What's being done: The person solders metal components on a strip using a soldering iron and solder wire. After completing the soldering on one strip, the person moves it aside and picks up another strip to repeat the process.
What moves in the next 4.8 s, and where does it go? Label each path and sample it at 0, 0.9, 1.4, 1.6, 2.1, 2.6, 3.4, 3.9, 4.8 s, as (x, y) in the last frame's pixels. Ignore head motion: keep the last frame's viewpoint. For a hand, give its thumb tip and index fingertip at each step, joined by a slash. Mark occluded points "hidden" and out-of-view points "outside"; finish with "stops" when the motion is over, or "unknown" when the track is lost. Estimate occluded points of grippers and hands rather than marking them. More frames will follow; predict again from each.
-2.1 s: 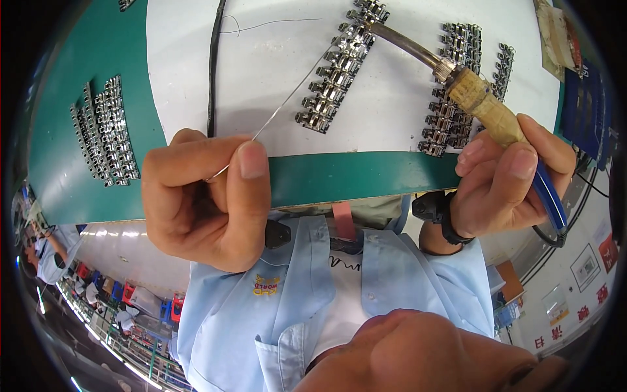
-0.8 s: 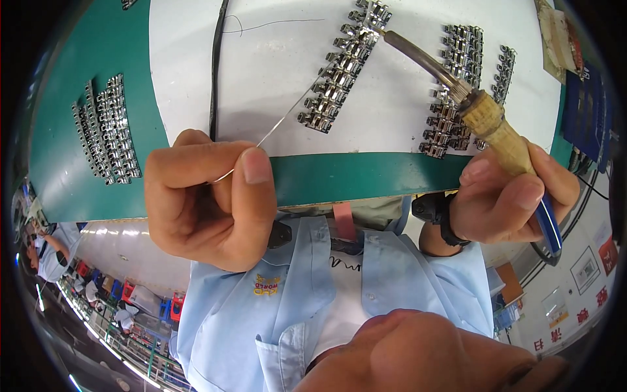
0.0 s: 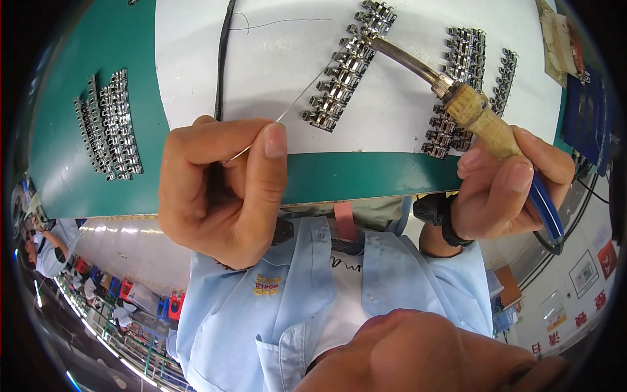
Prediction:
soldering iron with tan and blue handle: (474, 115) (471, 126) (483, 136) (475, 134) (471, 126) (482, 135) (468, 124) (484, 141) (457, 133)
thin solder wire: (289, 108) (288, 116) (284, 119) (290, 118) (291, 118) (292, 120) (294, 113) (291, 121) (298, 112)
left hand: (271, 127)/(255, 137) (275, 131)/(257, 146) (271, 133)/(255, 144) (281, 132)/(265, 143) (281, 130)/(266, 140) (283, 129)/(269, 139) (283, 126)/(272, 131) (281, 130)/(267, 140) (287, 124)/(278, 132)
right hand: (533, 169)/(526, 128) (522, 195)/(525, 145) (496, 216)/(526, 158) (520, 204)/(527, 151) (522, 189)/(522, 140) (529, 196)/(527, 153) (521, 182)/(521, 137) (529, 201)/(533, 152) (498, 208)/(518, 142)

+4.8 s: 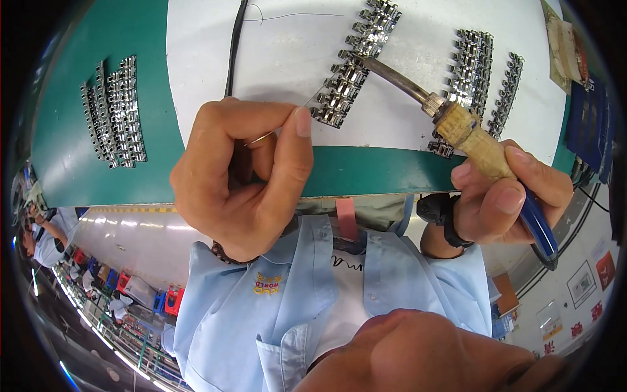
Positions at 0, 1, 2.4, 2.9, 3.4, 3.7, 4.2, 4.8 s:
soldering iron with tan and blue handle: (464, 131) (479, 121) (474, 124) (453, 129) (451, 128) (465, 131) (452, 128) (478, 131)
thin solder wire: (307, 104) (304, 108) (296, 119) (299, 116) (298, 115) (299, 115) (300, 112) (276, 131)
left hand: (294, 116)/(286, 122) (289, 120)/(272, 124) (290, 125)/(271, 133) (295, 125)/(279, 128) (295, 125)/(279, 124) (296, 122)/(279, 122) (300, 118)/(286, 119) (302, 114)/(286, 117)
right hand: (504, 206)/(523, 143) (526, 184)/(523, 127) (524, 187)/(518, 133) (496, 196)/(504, 142) (502, 200)/(508, 142) (512, 199)/(514, 142) (498, 189)/(502, 140) (517, 209)/(521, 149)

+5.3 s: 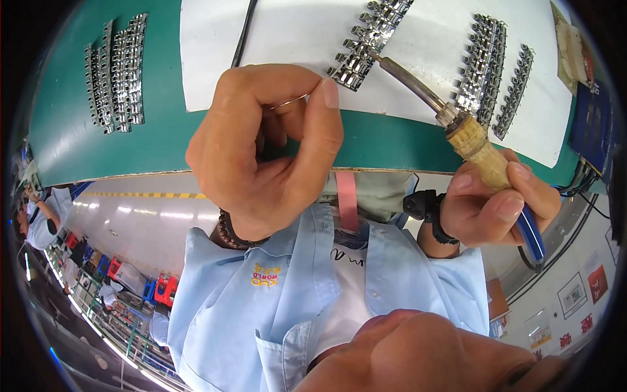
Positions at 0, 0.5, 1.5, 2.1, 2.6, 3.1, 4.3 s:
soldering iron with tan and blue handle: (470, 140) (462, 130) (467, 124) (481, 133) (456, 140) (452, 137) (458, 130)
thin solder wire: (296, 99) (299, 95) (302, 95) (302, 96) (308, 94) stops
right hand: (502, 227)/(526, 161) (495, 202)/(521, 151) (518, 177)/(512, 141) (525, 186)/(524, 143) (496, 204)/(507, 159) (479, 213)/(507, 160) (509, 185)/(510, 143)

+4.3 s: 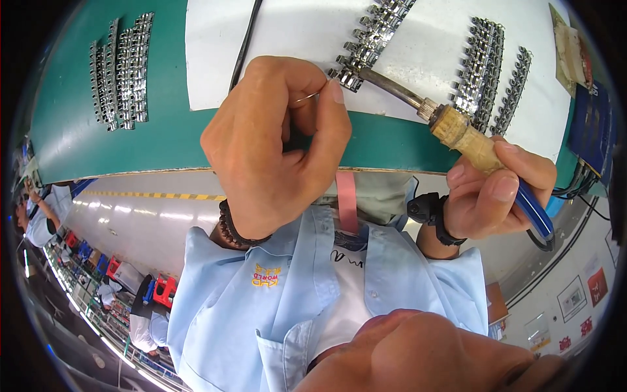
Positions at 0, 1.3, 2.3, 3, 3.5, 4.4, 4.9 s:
soldering iron with tan and blue handle: (458, 132) (450, 144) (448, 149) (451, 148) (480, 141) (500, 144) (528, 146)
thin solder wire: (311, 96) (325, 86) (329, 90) (325, 86) (314, 77) (311, 90) (311, 99)
strip of metal components: (374, 35) (374, 35) (374, 35) (374, 35) (374, 35) (384, 50) (384, 59)
left hand: (327, 83)/(315, 90) (320, 88)/(311, 93) (321, 95)/(319, 100) (322, 89)/(314, 97) (340, 86)/(318, 71) (334, 104)/(326, 75) (331, 110)/(325, 83)
right hand: (508, 186)/(509, 145) (490, 207)/(499, 160) (483, 224)/(504, 167) (496, 207)/(499, 162) (520, 221)/(523, 171) (528, 223)/(538, 178) (538, 235)/(546, 190)

